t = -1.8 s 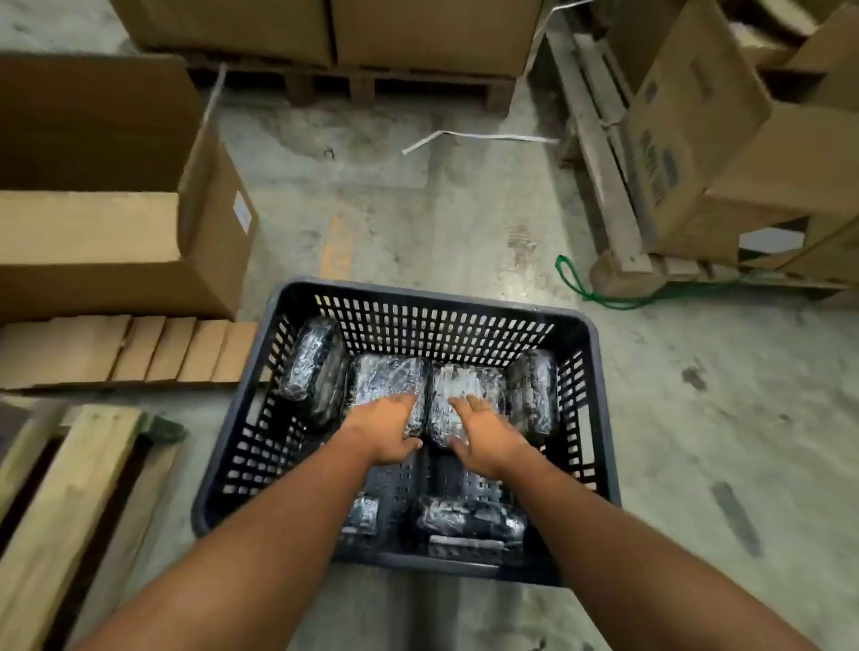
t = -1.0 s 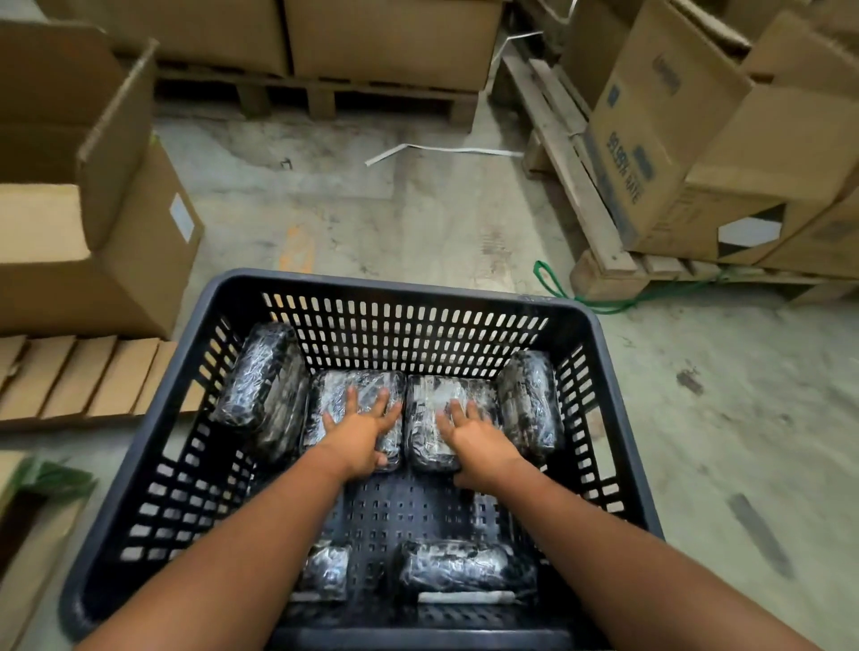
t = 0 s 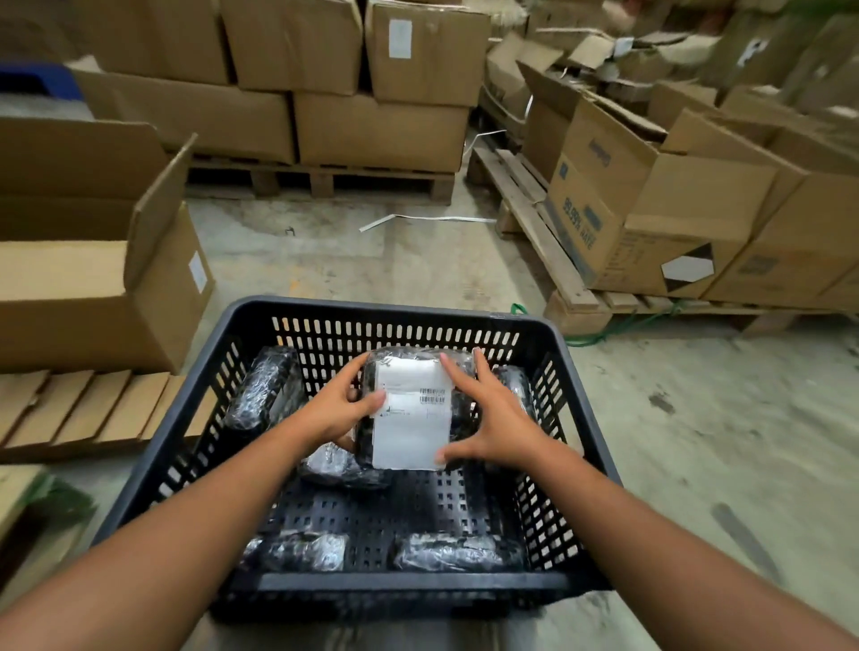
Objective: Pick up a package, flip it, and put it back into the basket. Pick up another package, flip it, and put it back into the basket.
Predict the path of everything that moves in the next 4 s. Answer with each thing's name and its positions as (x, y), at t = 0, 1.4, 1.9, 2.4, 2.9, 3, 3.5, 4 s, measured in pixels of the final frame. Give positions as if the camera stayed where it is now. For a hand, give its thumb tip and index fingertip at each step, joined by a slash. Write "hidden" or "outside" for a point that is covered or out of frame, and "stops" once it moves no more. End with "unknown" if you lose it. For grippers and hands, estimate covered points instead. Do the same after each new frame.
black plastic-wrapped package with white label: (416, 409) (440, 438) (444, 441) (442, 444) (447, 474) stops
black plastic-wrapped package with white label: (514, 392) (514, 392) (499, 414) (490, 409) (504, 379) (500, 363) (459, 375) (447, 392)
left hand: (384, 393)/(369, 352) (427, 474)/(416, 397) (449, 495)/(461, 415) (444, 498)/(465, 429) (502, 458)/(489, 356) (508, 438)/(492, 336) (434, 388)/(419, 311) (442, 449)/(420, 338)
right hand: (433, 465)/(438, 357) (461, 474)/(462, 431) (505, 409)/(506, 399) (472, 428)/(500, 370) (502, 361)/(515, 337) (503, 337)/(517, 313) (490, 347)/(504, 319) (457, 425)/(470, 344)

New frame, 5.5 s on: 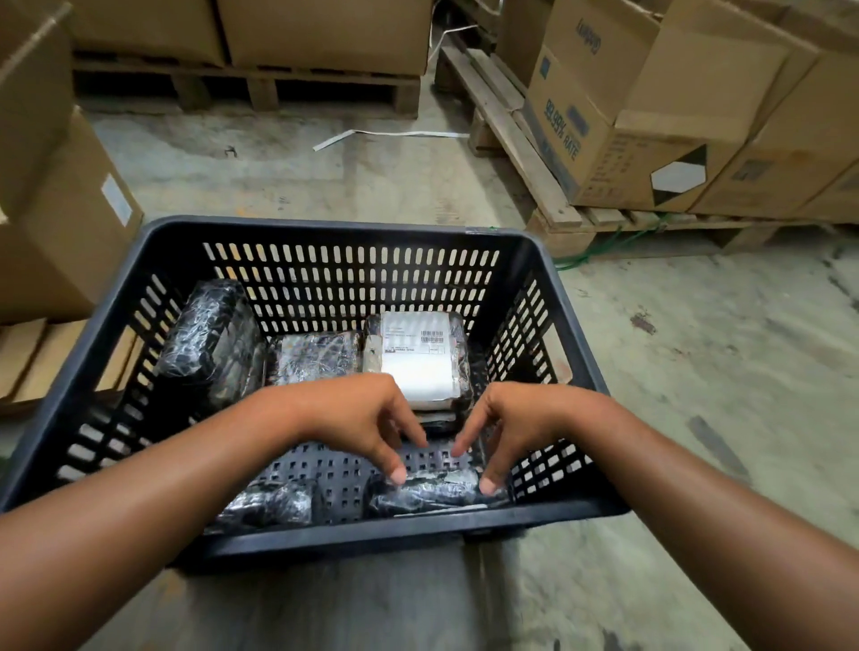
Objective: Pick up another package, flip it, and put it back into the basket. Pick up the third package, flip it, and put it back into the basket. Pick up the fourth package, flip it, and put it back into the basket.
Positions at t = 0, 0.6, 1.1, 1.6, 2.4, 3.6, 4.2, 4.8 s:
black plastic-wrapped package with white label: (432, 493) (430, 467) (404, 364) (439, 324) (420, 332) (416, 338) stops
black plastic-wrapped package with white label: (314, 364) (314, 364) (314, 364) (314, 364) (314, 364) (268, 381) (198, 365) (223, 358)
black plastic-wrapped package with white label: (212, 344) (212, 344) (212, 344) (212, 344) (212, 344) (181, 356) (175, 353) (170, 377)
left hand: (406, 480)/(428, 446) (391, 476)/(427, 414) (342, 352)/(385, 292) (394, 434)/(406, 266) (410, 399)/(381, 292) (223, 394)/(238, 310) (201, 374)/(220, 297) (244, 362)/(259, 277)
right hand: (483, 491)/(452, 456) (475, 464)/(439, 416) (434, 377)/(439, 282) (457, 317)/(460, 260) (429, 382)/(435, 289) (300, 428)/(270, 364) (299, 370)/(242, 350) (309, 338)/(273, 306)

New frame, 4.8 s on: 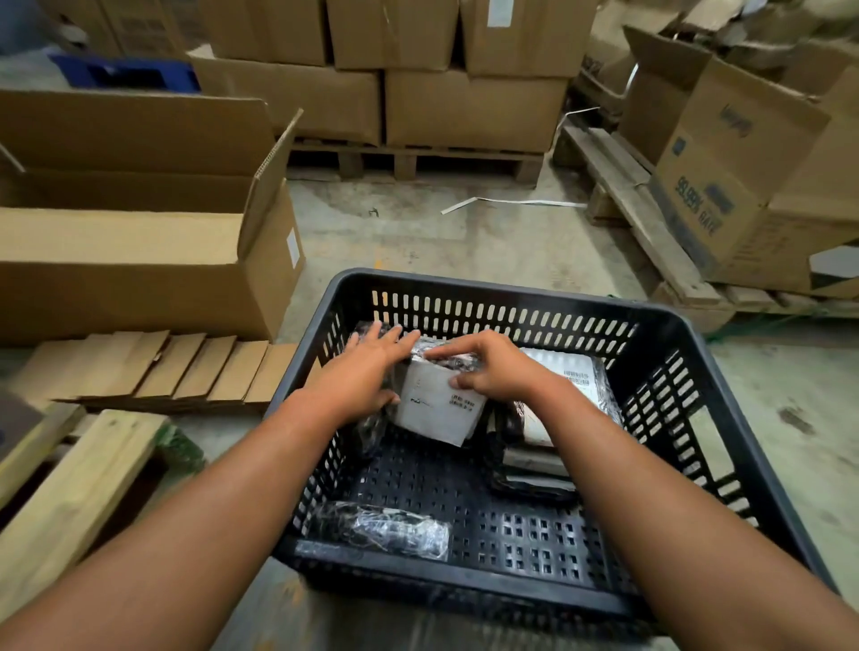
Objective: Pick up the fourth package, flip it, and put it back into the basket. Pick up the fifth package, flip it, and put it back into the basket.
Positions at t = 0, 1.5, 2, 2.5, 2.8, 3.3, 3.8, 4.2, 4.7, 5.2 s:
black plastic-wrapped package with white label: (440, 396) (436, 424) (438, 420) (439, 437) stops
black plastic-wrapped package with white label: (368, 403) (380, 354) (390, 377) (363, 370) (364, 369) (372, 382) (447, 358) (462, 367) (454, 380) (459, 389)
left hand: (393, 397)/(416, 324) (394, 395)/(421, 373) (386, 386)/(397, 329) (354, 345)/(372, 336) (369, 342)/(382, 327) (363, 340)/(387, 322) (418, 366)/(418, 292) (430, 392)/(408, 311) (419, 423)/(405, 323) (417, 436)/(421, 353)
right hand: (450, 384)/(424, 351) (458, 434)/(436, 383) (467, 443)/(443, 416) (360, 427)/(397, 364) (364, 422)/(366, 369) (391, 398)/(392, 365) (511, 331)/(497, 300) (479, 319)/(480, 287) (431, 445)/(462, 322) (431, 455)/(457, 360)

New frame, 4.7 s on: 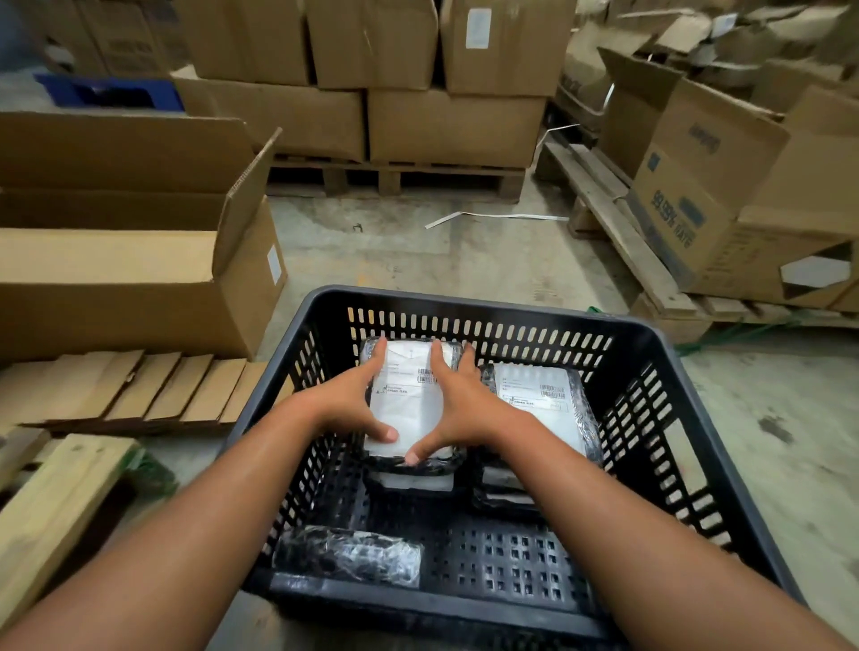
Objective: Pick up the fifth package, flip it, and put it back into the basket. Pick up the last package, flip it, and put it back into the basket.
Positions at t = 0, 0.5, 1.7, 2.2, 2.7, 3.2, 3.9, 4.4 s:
black plastic-wrapped package with white label: (413, 401) (424, 409) (421, 470) (421, 470) (421, 470) (421, 470) (421, 470) hidden
black plastic-wrapped package with white label: (349, 556) (349, 556) (349, 556) (362, 535) (405, 462) (429, 385) (426, 390) (427, 398)
left hand: (394, 442)/(381, 340) (394, 454)/(399, 370) (316, 535)/(362, 480) (315, 547)/(333, 514) (389, 434)/(398, 343) (394, 348)/(400, 296) (412, 462)/(395, 334) (411, 463)/(399, 353)
right hand: (405, 464)/(438, 338) (408, 474)/(435, 376) (405, 525)/(393, 483) (400, 542)/(376, 490) (457, 446)/(449, 396) (434, 486)/(443, 346) (432, 460)/(449, 343) (418, 457)/(445, 363)

